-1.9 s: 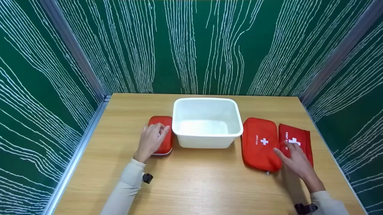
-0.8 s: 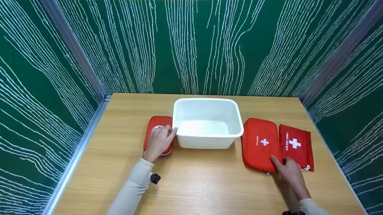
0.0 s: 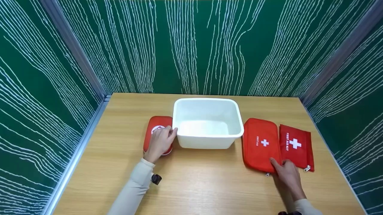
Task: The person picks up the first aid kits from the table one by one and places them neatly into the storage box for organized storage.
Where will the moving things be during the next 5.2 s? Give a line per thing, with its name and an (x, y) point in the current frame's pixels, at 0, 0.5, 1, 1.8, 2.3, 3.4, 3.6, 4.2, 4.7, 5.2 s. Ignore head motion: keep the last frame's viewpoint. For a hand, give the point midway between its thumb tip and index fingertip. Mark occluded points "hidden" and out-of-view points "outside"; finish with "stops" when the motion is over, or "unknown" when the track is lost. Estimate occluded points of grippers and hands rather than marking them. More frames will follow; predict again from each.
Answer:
large red soft first aid bag: (261, 145) (261, 145) (262, 145) (264, 141) (267, 140) (281, 124) (281, 121) (276, 114) (268, 108) (257, 107)
right hand: (283, 161) (284, 160) (287, 158) (294, 152) (301, 149) (318, 133) (319, 128) (317, 118) (310, 111) (299, 107)

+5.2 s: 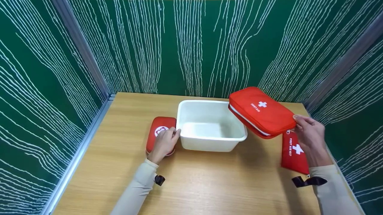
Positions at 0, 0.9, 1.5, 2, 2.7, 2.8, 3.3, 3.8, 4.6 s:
large red soft first aid bag: (261, 112) (246, 114) (236, 115) (232, 115) (225, 116) (224, 117) (217, 122) (212, 123) (209, 124)
right hand: (303, 113) (286, 110) (275, 109) (269, 107) (263, 107) (262, 107) (253, 109) (246, 109) (240, 107)

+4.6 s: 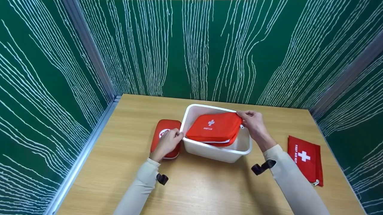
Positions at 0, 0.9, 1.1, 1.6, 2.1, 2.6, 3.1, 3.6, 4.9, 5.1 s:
large red soft first aid bag: (214, 128) (212, 131) (213, 131) (214, 133) (214, 137) stops
left hand: (189, 135) (188, 134) (188, 134) (189, 135) (188, 135) (189, 135) (189, 135) (189, 134) (170, 138) (165, 141)
right hand: (245, 112) (242, 114) (242, 115) (242, 120) (248, 117) (259, 117) (269, 126) (273, 134) (260, 137) (259, 138)

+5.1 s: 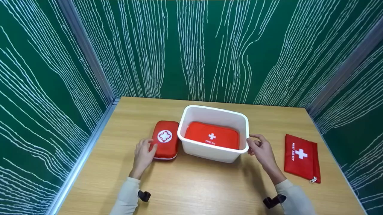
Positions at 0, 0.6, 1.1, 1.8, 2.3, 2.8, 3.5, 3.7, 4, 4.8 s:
small red hard first aid case with round emblem: (165, 140) (165, 140) (165, 140) (165, 138) (163, 137) (161, 137) (158, 134) (157, 131) (155, 127) (154, 118)
left hand: (163, 141) (161, 151) (164, 152) (164, 149) (159, 146) (154, 143) (151, 140) (149, 137) (146, 134) (144, 126)

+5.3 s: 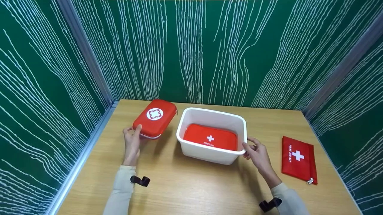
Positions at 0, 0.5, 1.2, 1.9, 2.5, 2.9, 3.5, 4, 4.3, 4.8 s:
small red hard first aid case with round emblem: (154, 118) (158, 116) (162, 114) (168, 113) (173, 114) (177, 114) (183, 117) (187, 118) (189, 119) (194, 121)
left hand: (144, 125) (147, 121) (150, 117) (155, 116) (160, 114) (163, 113) (169, 114) (174, 113) (176, 113) (182, 113)

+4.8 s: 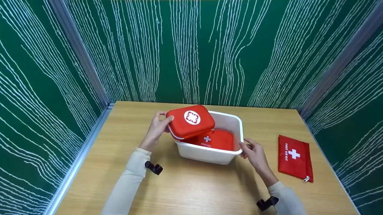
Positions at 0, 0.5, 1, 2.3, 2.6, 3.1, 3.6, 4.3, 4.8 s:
small red hard first aid case with round emblem: (190, 122) (194, 125) (200, 127) (208, 132) (209, 133) (210, 134) (202, 139) stops
left hand: (178, 114) (183, 115) (190, 116) (201, 119) (204, 120) (202, 120) (198, 116) (183, 118) (181, 128)

